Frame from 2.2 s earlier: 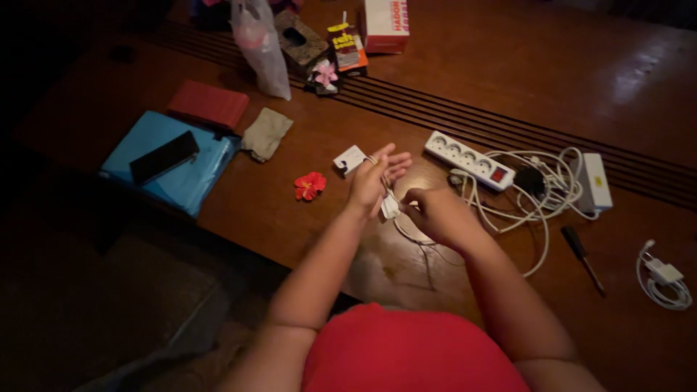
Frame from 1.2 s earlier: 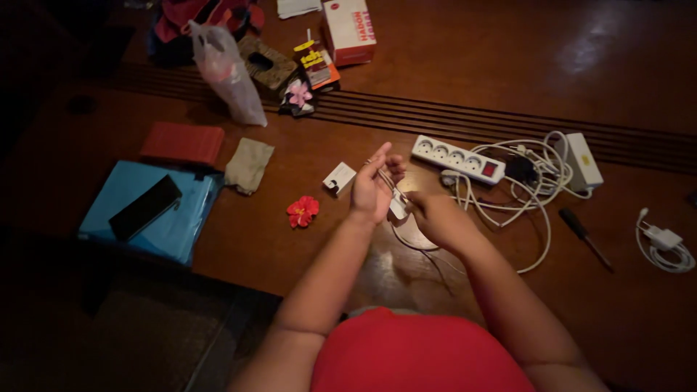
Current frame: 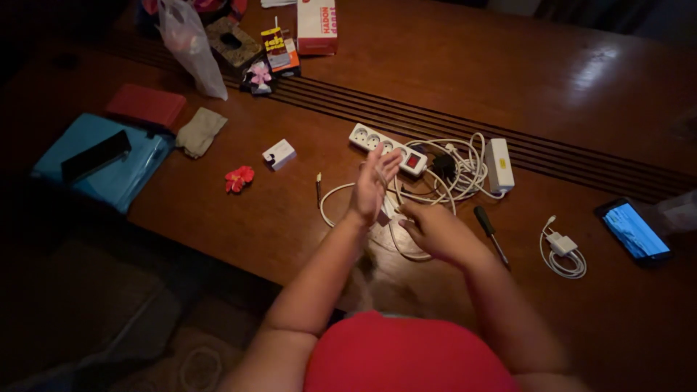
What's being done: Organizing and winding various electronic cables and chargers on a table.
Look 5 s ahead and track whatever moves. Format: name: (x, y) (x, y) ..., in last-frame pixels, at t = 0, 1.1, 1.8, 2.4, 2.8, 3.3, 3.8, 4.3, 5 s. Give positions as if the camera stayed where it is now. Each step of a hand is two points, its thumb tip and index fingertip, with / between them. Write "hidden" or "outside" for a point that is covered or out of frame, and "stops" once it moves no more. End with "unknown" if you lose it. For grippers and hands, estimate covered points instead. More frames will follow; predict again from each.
white charger with cable: (389, 209) (391, 231) (389, 226) (392, 219) (388, 243) (406, 239) (402, 231) (386, 226) (377, 209)
left hand: (370, 151)/(383, 140) (413, 186)/(418, 206) (404, 179)/(415, 184) (404, 173)/(419, 176) (418, 198)/(415, 207) (434, 218)/(444, 194) (408, 203)/(436, 215) (407, 179)/(411, 197) (374, 147)/(396, 137)
right hand: (400, 224)/(401, 213) (423, 197)/(425, 192) (432, 189)/(440, 179) (436, 195)/(438, 183) (427, 202)/(411, 185) (433, 206)/(420, 192) (435, 192)/(424, 174) (430, 183)/(410, 161) (394, 203)/(390, 195)

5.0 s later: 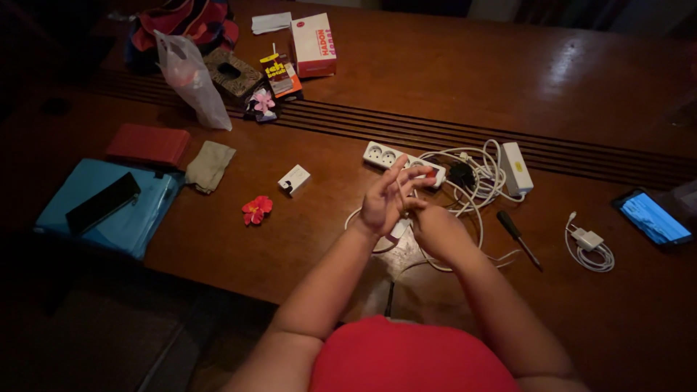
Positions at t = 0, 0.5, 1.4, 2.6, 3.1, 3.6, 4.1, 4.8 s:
white charger with cable: (400, 226) (415, 224) (419, 224) (408, 229) (412, 225) (418, 213) (415, 217) (417, 209)
left hand: (393, 166)/(412, 153) (424, 168)/(439, 154) (446, 193)/(463, 177) (414, 173)/(447, 213) (427, 180)/(445, 228) (436, 183)/(460, 191) (429, 172)/(427, 205) (425, 165)/(426, 140)
right hand: (416, 219)/(409, 211) (423, 212)/(423, 205) (430, 211)/(429, 203) (428, 214)/(425, 207) (442, 195)/(444, 189) (446, 196)/(438, 169) (449, 182)/(440, 174) (422, 208)/(425, 195)

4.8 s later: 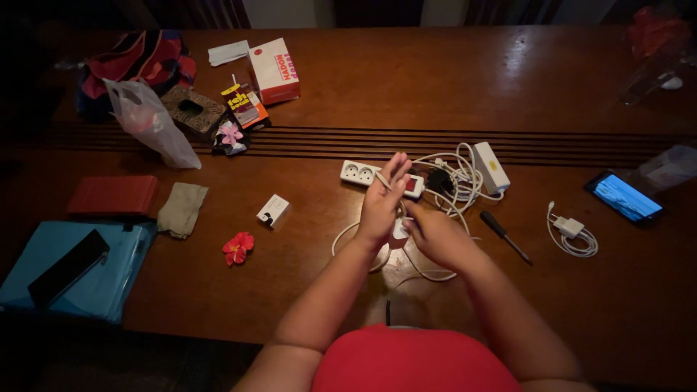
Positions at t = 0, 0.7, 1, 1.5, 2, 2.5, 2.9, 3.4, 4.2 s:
white charger with cable: (400, 225) (402, 244) (398, 246) (399, 246) (398, 231) (392, 216) (389, 220) (396, 237) (401, 241)
left hand: (401, 181)/(398, 155) (406, 186)/(421, 183) (410, 195)/(433, 223) (418, 196)/(431, 230) (398, 183)/(408, 215) (374, 175)/(387, 156) (367, 173)/(379, 158) (410, 193)/(421, 186) (422, 213)/(421, 243)
right hand: (405, 224)/(406, 210) (406, 229)/(406, 215) (414, 227)/(415, 218) (427, 206)/(422, 204) (416, 203)/(404, 202) (399, 223)/(394, 210) (401, 226)/(400, 215) (409, 235)/(411, 222) (434, 209)/(430, 207)

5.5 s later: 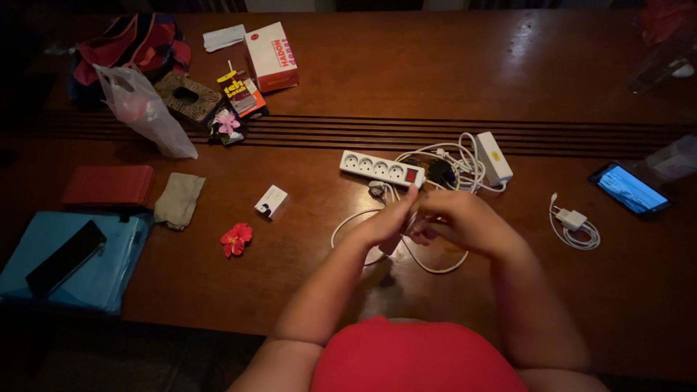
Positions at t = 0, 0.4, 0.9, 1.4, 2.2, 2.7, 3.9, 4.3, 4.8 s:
white charger with cable: (392, 241) (390, 239) (400, 195) (408, 188) (407, 190) (401, 194) (401, 236) (408, 234) (419, 216)
left hand: (413, 185)/(442, 213) (422, 208)/(422, 230) (379, 161)/(418, 159) (411, 182)/(413, 158) (410, 180)/(414, 159) (403, 176)/(403, 157) (420, 190)/(436, 216) (428, 191)/(440, 215) (424, 190)/(435, 204)
right hand: (424, 233)/(418, 222) (428, 197)/(423, 196) (410, 209)/(410, 201) (414, 210)/(413, 194) (416, 211)/(412, 198) (419, 215)/(412, 201) (424, 211)/(432, 202) (438, 203)/(441, 196) (448, 197)/(448, 189)

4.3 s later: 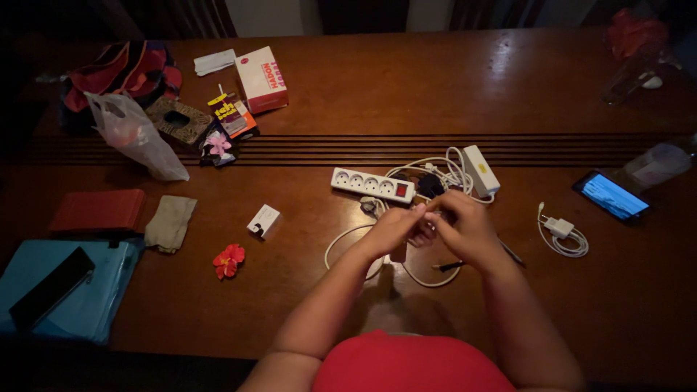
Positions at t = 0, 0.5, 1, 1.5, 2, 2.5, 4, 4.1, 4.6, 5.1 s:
white charger with cable: (401, 247) (411, 229) (403, 235) (401, 232) (397, 252) (392, 224) (400, 233) (402, 211) (398, 254) (396, 251)
left hand: (419, 205)/(433, 227) (415, 203)/(427, 216) (420, 214)/(431, 220) (415, 205)/(426, 221) (423, 215)/(429, 237) (392, 180)/(413, 181) (408, 193)/(423, 171) (406, 189)/(415, 168) (419, 206)/(441, 231) (427, 216)/(434, 242)
right hand: (429, 216)/(432, 209) (439, 210)/(438, 202) (444, 212)/(438, 207) (424, 216)/(430, 181) (449, 207)/(439, 207) (425, 250)/(416, 244) (411, 232)/(407, 221) (407, 240)/(407, 228) (421, 230)/(428, 218) (432, 211)/(440, 206)

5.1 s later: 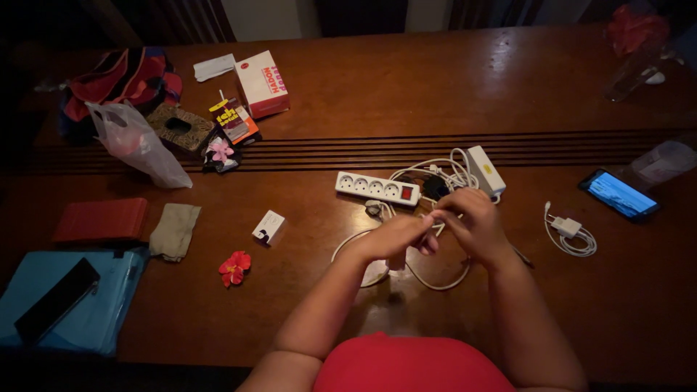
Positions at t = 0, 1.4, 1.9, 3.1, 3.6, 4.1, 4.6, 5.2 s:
white charger with cable: (399, 254) (415, 249) (413, 235) (397, 257) (402, 257) (400, 238) (404, 206) (403, 246)
left hand: (429, 218)/(436, 244) (428, 210)/(437, 227) (411, 188)/(430, 176) (420, 204)/(429, 239) (430, 214)/(431, 243) (399, 187)/(414, 182) (409, 195)/(408, 170) (421, 207)/(427, 220)
right hand: (434, 213)/(442, 208) (444, 199)/(439, 211) (421, 223)/(416, 205) (423, 241)/(426, 233) (434, 209)/(428, 207) (411, 226)/(405, 216) (413, 236)/(409, 217) (433, 214)/(431, 211)

